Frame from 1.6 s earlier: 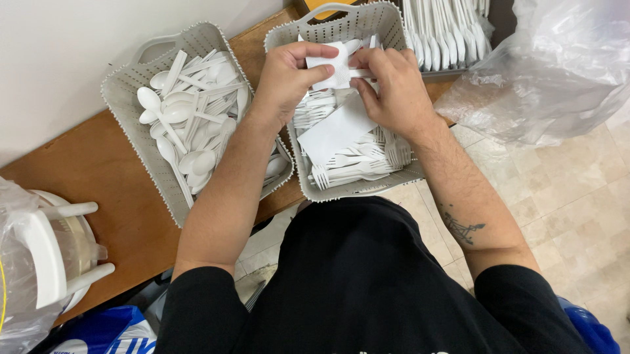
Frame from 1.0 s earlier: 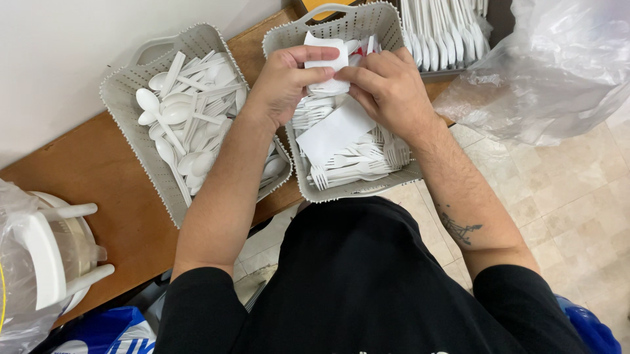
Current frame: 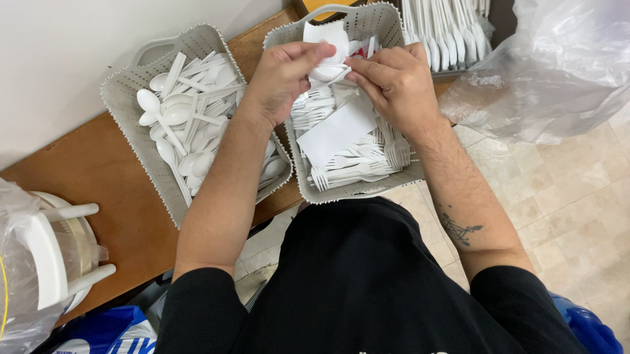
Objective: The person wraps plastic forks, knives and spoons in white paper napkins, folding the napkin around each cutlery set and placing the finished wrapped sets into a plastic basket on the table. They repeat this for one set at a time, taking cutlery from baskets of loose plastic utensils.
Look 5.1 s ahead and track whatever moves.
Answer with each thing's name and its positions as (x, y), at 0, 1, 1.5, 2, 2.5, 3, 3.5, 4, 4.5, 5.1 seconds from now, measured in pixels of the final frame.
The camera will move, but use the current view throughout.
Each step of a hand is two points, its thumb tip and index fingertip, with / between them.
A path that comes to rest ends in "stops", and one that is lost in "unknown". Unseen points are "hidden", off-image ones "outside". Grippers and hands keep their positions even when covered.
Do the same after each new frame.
white plastic cutlery set with paper napkin: (331, 67) (332, 63) (337, 70) (335, 67) (340, 59) (342, 70) (313, 76) (307, 68) (340, 52) (342, 68)
left hand: (323, 51)/(334, 50) (331, 59)/(336, 51) (342, 80)/(345, 64) (332, 64)/(337, 53) (339, 67)/(341, 47) (345, 78)/(347, 66) (313, 82)/(315, 73) (299, 58)/(301, 57) (338, 68)/(322, 17) (341, 56)/(349, 50)
right hand: (350, 76)/(350, 64) (352, 81)/(347, 72) (351, 82)/(356, 73) (352, 81)/(356, 67) (359, 70)/(361, 67) (345, 88)/(354, 63) (326, 90)/(338, 83) (322, 90)/(331, 74) (353, 76)/(366, 69) (359, 77)/(362, 85)

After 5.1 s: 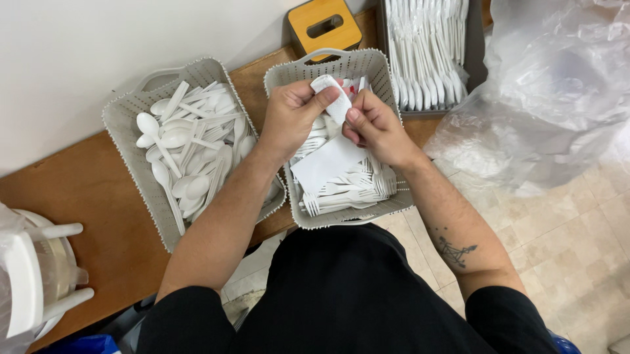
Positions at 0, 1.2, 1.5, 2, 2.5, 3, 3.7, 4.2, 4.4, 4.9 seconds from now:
white plastic cutlery set with paper napkin: (335, 102) (336, 100) (337, 96) (360, 83) (341, 92) (344, 116) (374, 90) (377, 90) (379, 90) (374, 98)
clear plastic sleeve: hidden hidden hidden hidden hidden (325, 106) (326, 67) (323, 72) (316, 72) (343, 87)
left hand: (334, 92)/(342, 87) (345, 97)/(332, 108) (343, 92)/(341, 102) (297, 118)/(298, 118) (290, 108)/(288, 110) (322, 91)/(325, 94) (287, 65)/(287, 43) (278, 47)/(281, 54) (262, 37)/(265, 46) (358, 109)/(338, 73)
right hand: (350, 111)/(352, 118) (346, 115)/(335, 85) (342, 116)/(346, 75) (356, 92)/(356, 70) (343, 99)/(337, 83) (351, 110)/(326, 104) (385, 75)/(356, 80) (388, 75)/(358, 84) (388, 75)/(359, 87) (387, 82)/(350, 82)

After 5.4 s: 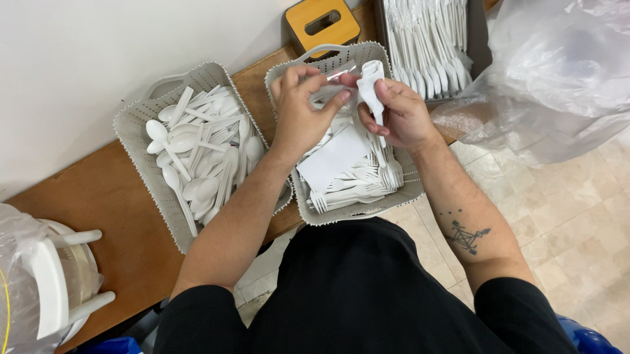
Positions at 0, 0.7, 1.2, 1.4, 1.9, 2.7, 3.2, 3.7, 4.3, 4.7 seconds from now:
white plastic cutlery set with paper napkin: (372, 93) (367, 91) (369, 95) (370, 91) (362, 98) (348, 99) (358, 97) (356, 105) (336, 99) (334, 98)
clear plastic sleeve: (337, 84) (337, 85) (341, 86) (344, 85) (330, 76) (289, 56) (297, 71) (289, 65) (286, 83) (287, 87)
left hand: (348, 99)/(334, 86) (332, 92)/(328, 77) (341, 96)/(340, 94) (340, 101)/(341, 97) (345, 111)/(341, 105) (322, 72)/(321, 71) (329, 80)/(328, 80) (321, 75)/(322, 73) (312, 93)/(311, 91) (313, 97)/(309, 90)
right hand: (384, 79)/(348, 80) (374, 79)/(345, 72) (378, 79)/(344, 78) (380, 75)/(346, 75) (370, 86)/(339, 86) (353, 93)/(340, 85) (346, 103)/(355, 88) (340, 112)/(350, 97) (327, 111)/(336, 95) (324, 110)/(331, 92)

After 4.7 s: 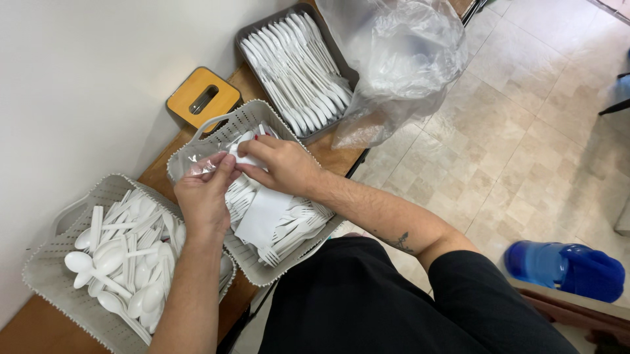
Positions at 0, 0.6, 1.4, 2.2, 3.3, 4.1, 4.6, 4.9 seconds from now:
white plastic cutlery set with paper napkin: (246, 154) (247, 160) (239, 162) (235, 156) (216, 124) (213, 122) (226, 102) (276, 103)
clear plastic sleeve: (200, 162) (205, 160) (195, 164) (214, 152) (211, 121) (216, 125) (231, 109) (275, 110)
left hand: (229, 159)/(225, 154) (231, 161)/(225, 152) (228, 159)/(220, 149) (205, 143)/(229, 137) (248, 142)/(262, 135) (221, 135)/(236, 129) (252, 143)/(256, 137) (276, 150)/(278, 145)
right hand: (242, 168)/(242, 150) (244, 169)/(237, 143) (240, 174)/(228, 143) (255, 163)/(257, 169) (257, 158)/(248, 153) (259, 161)/(262, 172) (258, 154)/(268, 161) (265, 119)/(253, 118)

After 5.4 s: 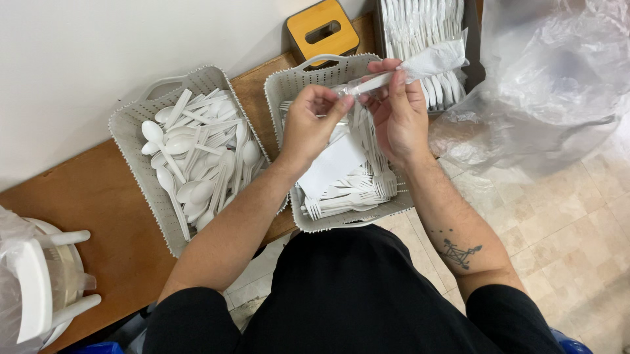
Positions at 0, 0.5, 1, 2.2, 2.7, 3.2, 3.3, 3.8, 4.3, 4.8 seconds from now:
white plastic cutlery set with paper napkin: (411, 70) (408, 75) (419, 73) (431, 71) (436, 72) (328, 111) (334, 116) (278, 103) (288, 92) (273, 92)
clear plastic sleeve: (398, 75) (395, 79) (406, 76) (411, 77) (412, 81) (336, 127) (342, 135) (285, 109) (290, 96) (277, 96)
left hand: (348, 101)/(338, 101) (347, 97)/(339, 97) (341, 102)/(340, 93) (335, 98)/(328, 94) (327, 96)/(326, 95) (339, 97)/(356, 117) (335, 98)/(352, 120) (242, 62)/(273, 86) (273, 67)/(299, 91) (252, 62)/(280, 85)
right hand: (403, 73)/(385, 63) (397, 77)/(381, 69) (413, 71)/(395, 64) (433, 66)/(415, 61) (439, 71)/(419, 73) (342, 128)/(332, 145) (339, 120)/(334, 137) (322, 147)/(326, 166) stops

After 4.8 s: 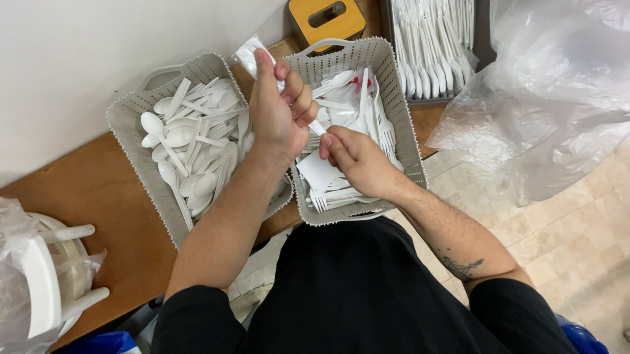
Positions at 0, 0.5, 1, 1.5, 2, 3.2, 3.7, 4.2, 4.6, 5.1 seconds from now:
white plastic cutlery set with paper napkin: (276, 81) (317, 50) (324, 47) (313, 44) (298, 49) (297, 59) (387, 56) (369, 82) (355, 102) (338, 128)
clear plastic sleeve: (280, 85) (320, 56) (327, 53) (317, 51) (303, 54) (306, 65) (384, 60) (339, 102) (330, 107) (337, 123)
left hand: (253, 48)/(283, 73) (337, 76)/(349, 82) (343, 94)/(355, 88) (357, 99)/(354, 89) (351, 93)/(348, 87) (346, 91)/(355, 90) (357, 103)/(360, 120) (338, 108)/(347, 90) (326, 113)/(335, 97) (325, 103)/(325, 107)
right hand: (326, 139)/(328, 157) (351, 118)/(350, 134) (361, 111)/(358, 129) (360, 110)/(357, 133) (353, 112)/(355, 125) (395, 78)/(384, 76) (349, 143)/(353, 133) (334, 134)/(335, 123) (333, 136)/(328, 127) (335, 101)/(329, 101)

